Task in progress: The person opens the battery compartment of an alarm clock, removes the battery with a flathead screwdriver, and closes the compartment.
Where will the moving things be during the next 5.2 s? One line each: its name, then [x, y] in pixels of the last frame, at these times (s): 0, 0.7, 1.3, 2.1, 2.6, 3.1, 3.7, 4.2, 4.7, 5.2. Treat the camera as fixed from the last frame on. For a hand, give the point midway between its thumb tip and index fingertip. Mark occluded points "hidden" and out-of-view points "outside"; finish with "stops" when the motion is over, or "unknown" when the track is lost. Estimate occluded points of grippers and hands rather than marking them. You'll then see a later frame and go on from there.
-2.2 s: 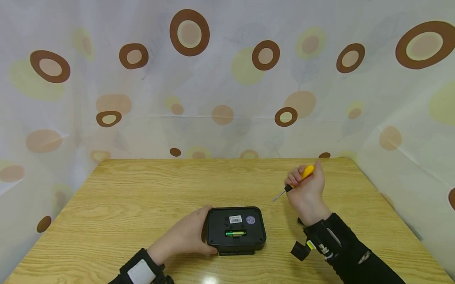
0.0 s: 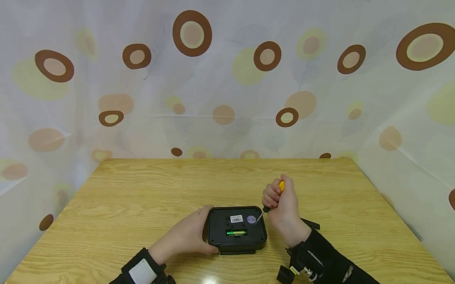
yellow-handled flathead screwdriver: [270, 204] [261, 210] [257, 213] [256, 214] [259, 213] [259, 212] [259, 211] [259, 209] [257, 206] [252, 211]
right hand: [284, 181] [274, 185] [267, 188] [267, 190] [274, 190] [274, 189] [274, 188] [276, 185] [274, 184] [270, 187]

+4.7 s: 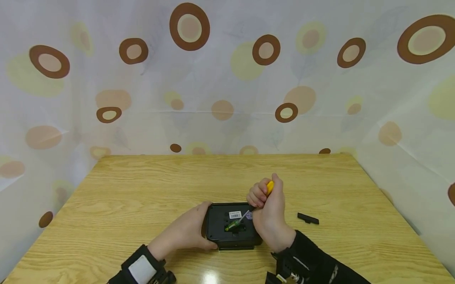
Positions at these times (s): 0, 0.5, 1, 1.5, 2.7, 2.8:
yellow-handled flathead screwdriver: [256, 203] [251, 207] [248, 209] [246, 210] [259, 203] [262, 201]
right hand: [273, 181] [269, 183] [265, 186] [263, 187] [276, 182] [279, 180]

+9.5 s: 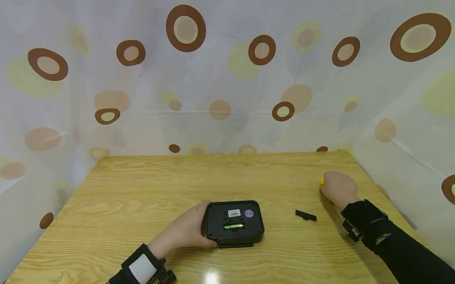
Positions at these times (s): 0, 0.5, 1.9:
right hand: [327, 188] [325, 188] [314, 196]

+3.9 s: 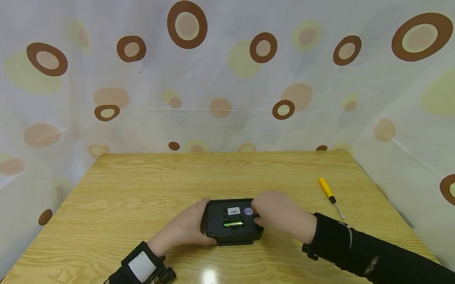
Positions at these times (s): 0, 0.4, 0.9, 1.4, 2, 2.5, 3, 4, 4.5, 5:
right hand: [262, 218] [256, 221] [251, 225] [250, 225] [247, 228] [245, 226] [244, 222] [238, 219] stops

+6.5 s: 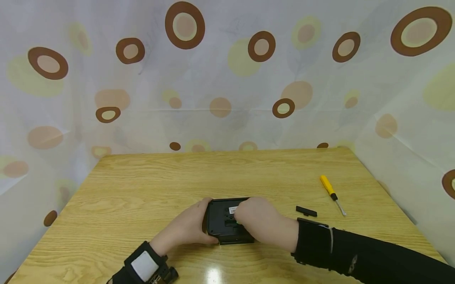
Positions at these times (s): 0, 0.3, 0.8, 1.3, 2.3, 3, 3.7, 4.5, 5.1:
green battery: [243, 221] [243, 220] [246, 209] [250, 204] [280, 192] [295, 191] [302, 190] stops
right hand: [251, 219] [254, 218] [254, 211] [258, 207] [284, 194] [300, 189] [306, 190] stops

